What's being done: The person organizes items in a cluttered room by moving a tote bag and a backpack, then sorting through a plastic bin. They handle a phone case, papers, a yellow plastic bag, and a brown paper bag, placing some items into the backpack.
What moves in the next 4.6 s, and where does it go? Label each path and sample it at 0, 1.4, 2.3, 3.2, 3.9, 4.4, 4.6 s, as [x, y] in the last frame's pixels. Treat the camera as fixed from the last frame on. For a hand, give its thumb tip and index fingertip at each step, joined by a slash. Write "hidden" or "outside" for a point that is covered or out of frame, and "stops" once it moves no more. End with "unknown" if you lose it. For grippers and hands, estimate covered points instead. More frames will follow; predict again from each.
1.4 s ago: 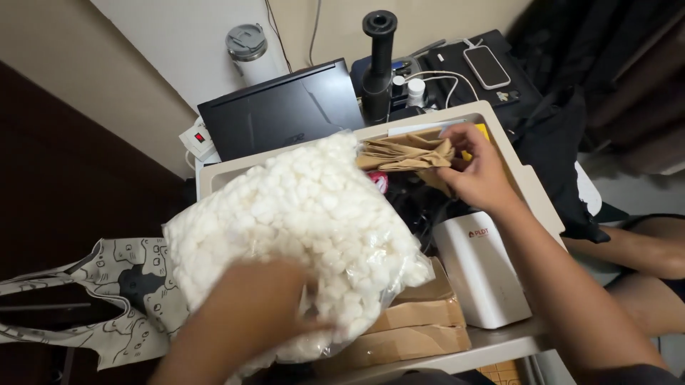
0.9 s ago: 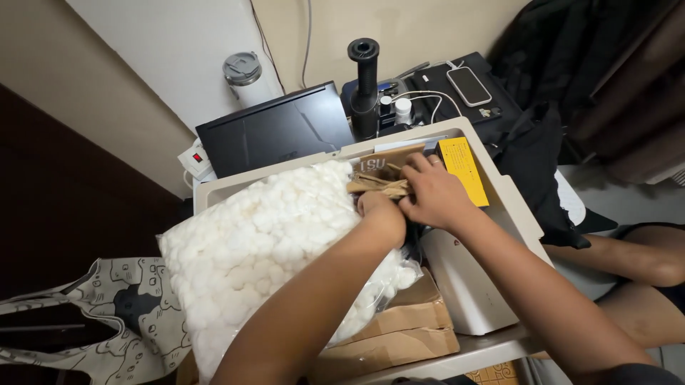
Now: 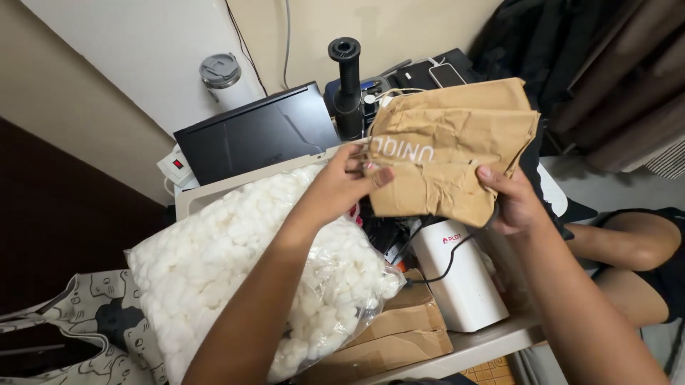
crumpled brown Uniqlo paper bags: [449, 152] [402, 146] [119, 159] [163, 205] [276, 225] [268, 206] [268, 198]
flat brown Shigetsu paper bag: hidden hidden [346, 170] [374, 77] [370, 117] [296, 157] [291, 158]
left hand: [398, 184]/[384, 166] [336, 200]/[320, 163] [107, 222]/[74, 212] [129, 254]/[111, 234] [261, 235]/[258, 197] [315, 227]/[281, 192] [300, 217]/[296, 204]
right hand: [480, 172]/[468, 140] [413, 188]/[408, 149] [373, 173]/[367, 142] [466, 66]/[467, 46] [387, 157]/[368, 163] [366, 171]/[356, 152] [362, 170]/[351, 152]

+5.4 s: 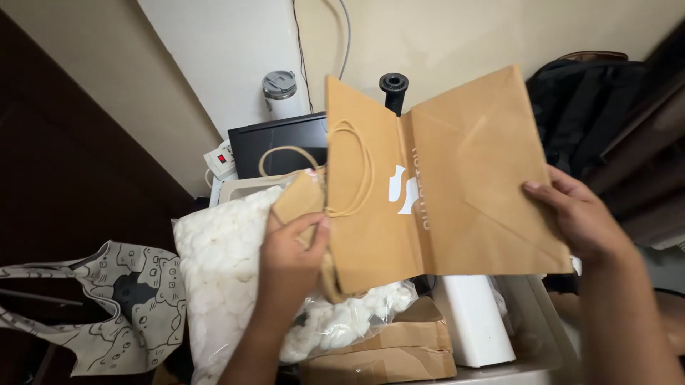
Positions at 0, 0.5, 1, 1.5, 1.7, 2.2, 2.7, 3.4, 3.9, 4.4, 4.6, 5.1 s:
crumpled brown Uniqlo paper bags: [301, 203] [274, 202] [316, 196] [400, 188] [237, 225] [247, 269] [201, 280] [82, 365] outside outside outside outside
flat brown Shigetsu paper bag: [428, 187] [427, 187] [444, 180] [445, 174] [479, 107] [370, 123] [305, 174] [323, 168] [187, 224] outside outside outside
left hand: [328, 223]/[324, 218] [300, 220]/[300, 219] [342, 227]/[338, 219] [398, 243]/[400, 209] [211, 224]/[152, 189] [197, 274]/[192, 266] [150, 305]/[145, 286] outside outside outside outside outside
right hand: [528, 184]/[516, 168] [542, 195]/[530, 186] [534, 190]/[521, 169] [468, 208]/[464, 174] [539, 156]/[537, 127] [427, 134]/[412, 113] [346, 180]/[337, 168] [367, 161]/[354, 140] unknown

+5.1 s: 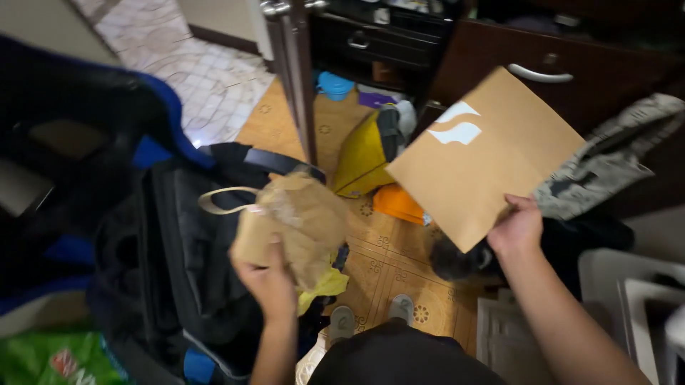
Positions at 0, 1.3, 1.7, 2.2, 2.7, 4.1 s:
crumpled brown Uniqlo paper bags: [291, 227] [236, 240] [263, 213] [325, 250] [308, 233] [370, 278]
flat brown Shigetsu paper bag: [487, 155] [399, 254] [400, 252] [405, 262] [418, 264] [477, 249]
yellow printed plastic bag: [323, 287] [296, 254] [279, 259] [281, 265] [326, 262] [401, 260]
left hand: [277, 237]/[255, 229] [222, 256]/[194, 256] [247, 233]/[225, 226] [311, 262]/[310, 237] [302, 239]/[287, 220] [366, 301]/[336, 281]
right hand: [507, 197]/[512, 174] [344, 276]/[315, 241] [369, 244]/[356, 230] [372, 214]/[367, 200] [390, 209]/[382, 203] [453, 165]/[444, 163]

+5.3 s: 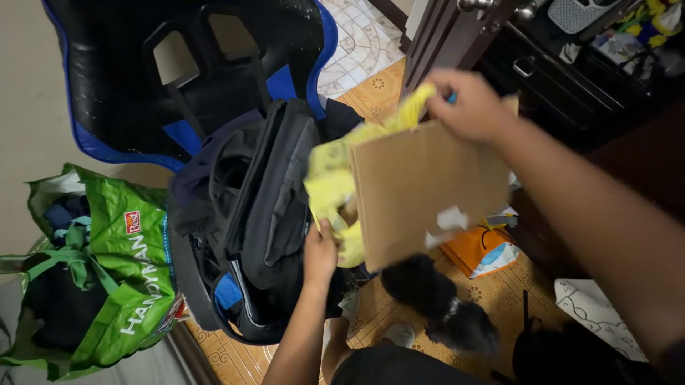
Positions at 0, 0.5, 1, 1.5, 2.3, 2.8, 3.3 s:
flat brown Shigetsu paper bag: [430, 190] [480, 250] [498, 243] [453, 279] [480, 240] [440, 199] [334, 100]
yellow printed plastic bag: [337, 187] [378, 204] [415, 163] [377, 165] [392, 162] stops
left hand: [324, 219]/[330, 221] [331, 208]/[335, 208] [415, 200]/[412, 165] [368, 181]/[371, 150] [452, 194]/[462, 199] [420, 187]/[423, 177] [344, 89]/[331, 75]
right hand: [429, 101]/[421, 95] [519, 171]/[513, 158] [555, 259]/[538, 250] [512, 312]/[491, 309] [534, 268]/[511, 254] [510, 218]/[482, 210] [471, 208]/[456, 206]

